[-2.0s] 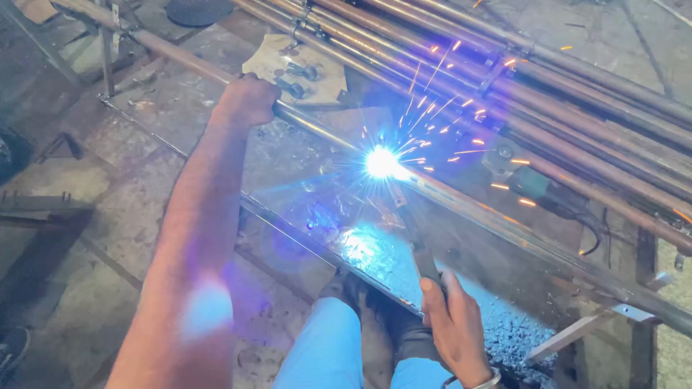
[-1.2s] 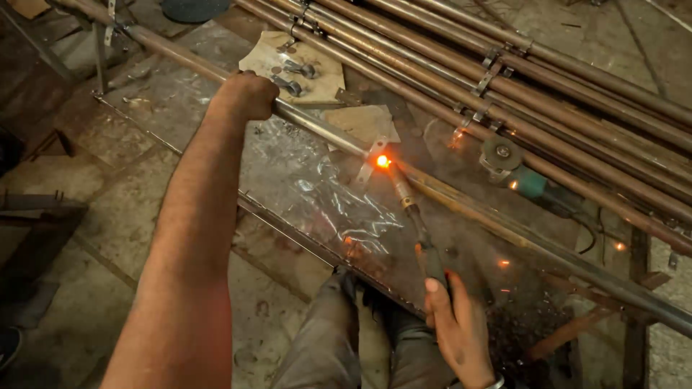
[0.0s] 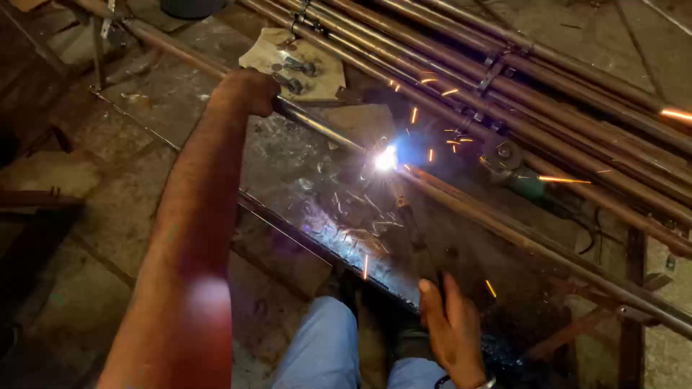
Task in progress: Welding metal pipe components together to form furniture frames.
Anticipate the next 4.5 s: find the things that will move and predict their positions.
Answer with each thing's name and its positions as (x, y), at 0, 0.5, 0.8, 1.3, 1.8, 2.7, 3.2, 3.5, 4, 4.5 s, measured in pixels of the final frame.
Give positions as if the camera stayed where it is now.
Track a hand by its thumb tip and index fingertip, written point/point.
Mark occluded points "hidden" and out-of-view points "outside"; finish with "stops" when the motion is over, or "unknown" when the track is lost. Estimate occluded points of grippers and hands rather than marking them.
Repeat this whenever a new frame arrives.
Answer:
long steel pipe with flat brackets: (373, 155) (371, 154) (370, 154) (368, 151) hidden hidden hidden hidden (371, 157) (430, 207)
MIG welding torch: (421, 254) (420, 251) (426, 252) (418, 250) (416, 249) (412, 250) (413, 253) (415, 252) (528, 335) outside
left hand: (264, 110)/(274, 102) (264, 115)/(272, 108) (259, 117)/(273, 110) (251, 118)/(270, 110) unknown
right hand: (424, 284)/(439, 275) (421, 277)/(429, 282) (427, 279)/(433, 273) (419, 279)/(427, 278) (417, 280)/(431, 270) (414, 276)/(419, 278) (415, 279)/(420, 274) (418, 281)/(428, 274) (534, 375)/(519, 348) outside

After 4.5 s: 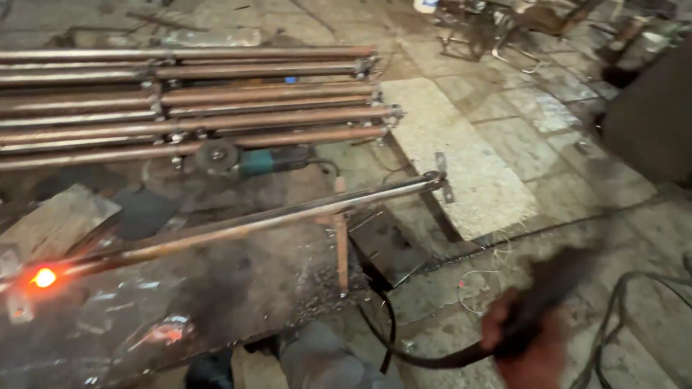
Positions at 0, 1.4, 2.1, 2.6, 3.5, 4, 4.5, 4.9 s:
long steel pipe with flat brackets: (141, 255) (241, 234) (239, 230) stops
MIG welding torch: (551, 281) (424, 267) (412, 260) stops
right hand: (559, 315)/(501, 318) (414, 292)/(415, 281) (397, 284)/(407, 274) (398, 285)/(406, 272) (405, 287)/(403, 277) stops

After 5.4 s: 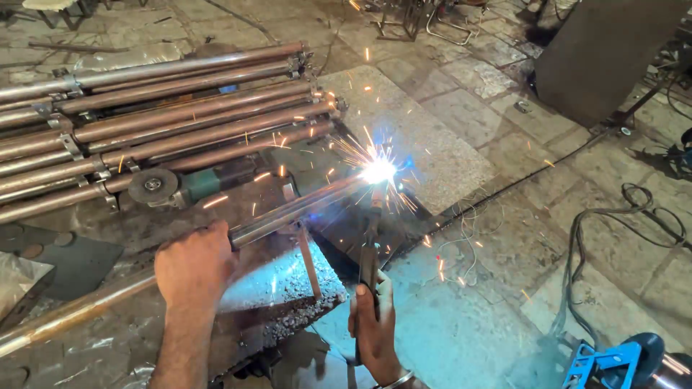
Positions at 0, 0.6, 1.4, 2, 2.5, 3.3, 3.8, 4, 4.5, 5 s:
MIG welding torch: (369, 258) (367, 258) (366, 258) (366, 258) (365, 259) (365, 269) (380, 282) (382, 280) (380, 266) (387, 266)
left hand: (223, 246)/(217, 243) (221, 247)/(215, 243) (217, 248)/(214, 244) (216, 245)/(214, 245) (220, 254)/(213, 244) (217, 248)/(211, 245) (209, 254)/(202, 252) (204, 246)/(200, 247) stops
right hand: (363, 285)/(360, 274) (363, 286)/(367, 269) (361, 286)/(363, 273) (360, 287)/(361, 272) (360, 286)/(362, 272) (363, 294)/(369, 276) (381, 314)/(379, 292) (384, 309)/(379, 289) (379, 296)/(373, 283) (387, 294)/(380, 280)

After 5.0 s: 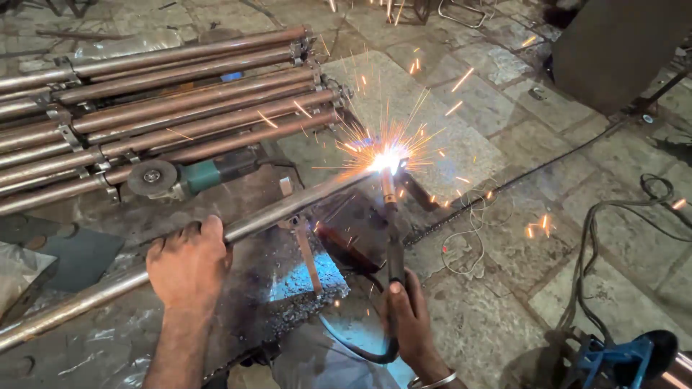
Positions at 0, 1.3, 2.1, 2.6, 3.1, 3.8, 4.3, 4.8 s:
left hand: (211, 240)/(207, 236) (213, 239)/(209, 236) (224, 252)/(212, 241) (233, 255)/(215, 240) (223, 249)/(214, 239) (221, 252)/(215, 240) (226, 256)/(214, 241) (224, 257)/(214, 240)

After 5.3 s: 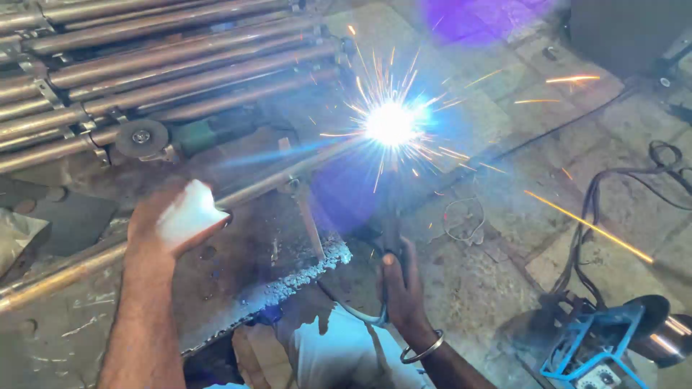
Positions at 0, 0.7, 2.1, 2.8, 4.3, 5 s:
long steel pipe with flat brackets: (173, 227) (173, 227) (171, 228) (170, 229) (107, 236) outside
MIG welding torch: (391, 227) (391, 227) (392, 226) (393, 226) (408, 232) (376, 231)
left hand: (224, 218)/(205, 204) (222, 221)/(205, 211) (225, 219)/(212, 212) (226, 220)/(209, 205) (193, 202)/(179, 194) (89, 231)/(75, 223)
right hand: (389, 256)/(390, 237) (389, 256)/(386, 239) (389, 255)/(386, 239) (390, 253)/(386, 237) (404, 259)/(396, 259) (389, 255)/(380, 262)

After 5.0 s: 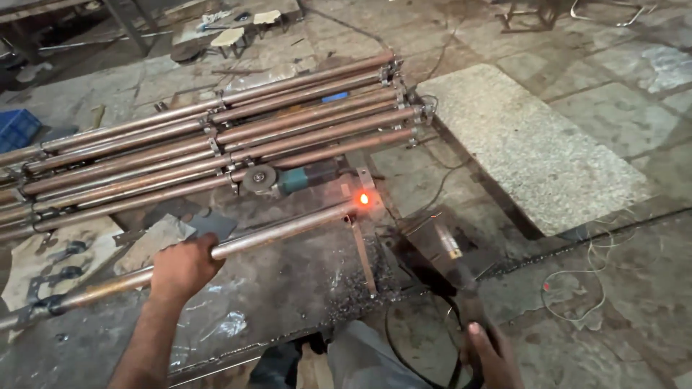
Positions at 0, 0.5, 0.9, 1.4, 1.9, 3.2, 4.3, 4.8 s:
long steel pipe with flat brackets: (146, 276) (130, 286) (121, 291) (109, 297) (107, 299) (111, 297) (105, 295) (105, 296)
MIG welding torch: (467, 294) (454, 288) (450, 290) (445, 295) (442, 284) (448, 272) (440, 288) (439, 280)
left hand: (220, 254)/(214, 247) (231, 256)/(217, 250) (228, 280)/(217, 269) (219, 278)/(212, 266) (220, 279)/(213, 266) (222, 276)/(211, 267) stops
right hand: (480, 326)/(469, 331) (467, 313)/(456, 331) (468, 308)/(460, 329) (467, 307)/(457, 323) (460, 294)/(453, 309) (465, 286)/(459, 300) (453, 303)/(447, 315) (454, 296)/(443, 294)

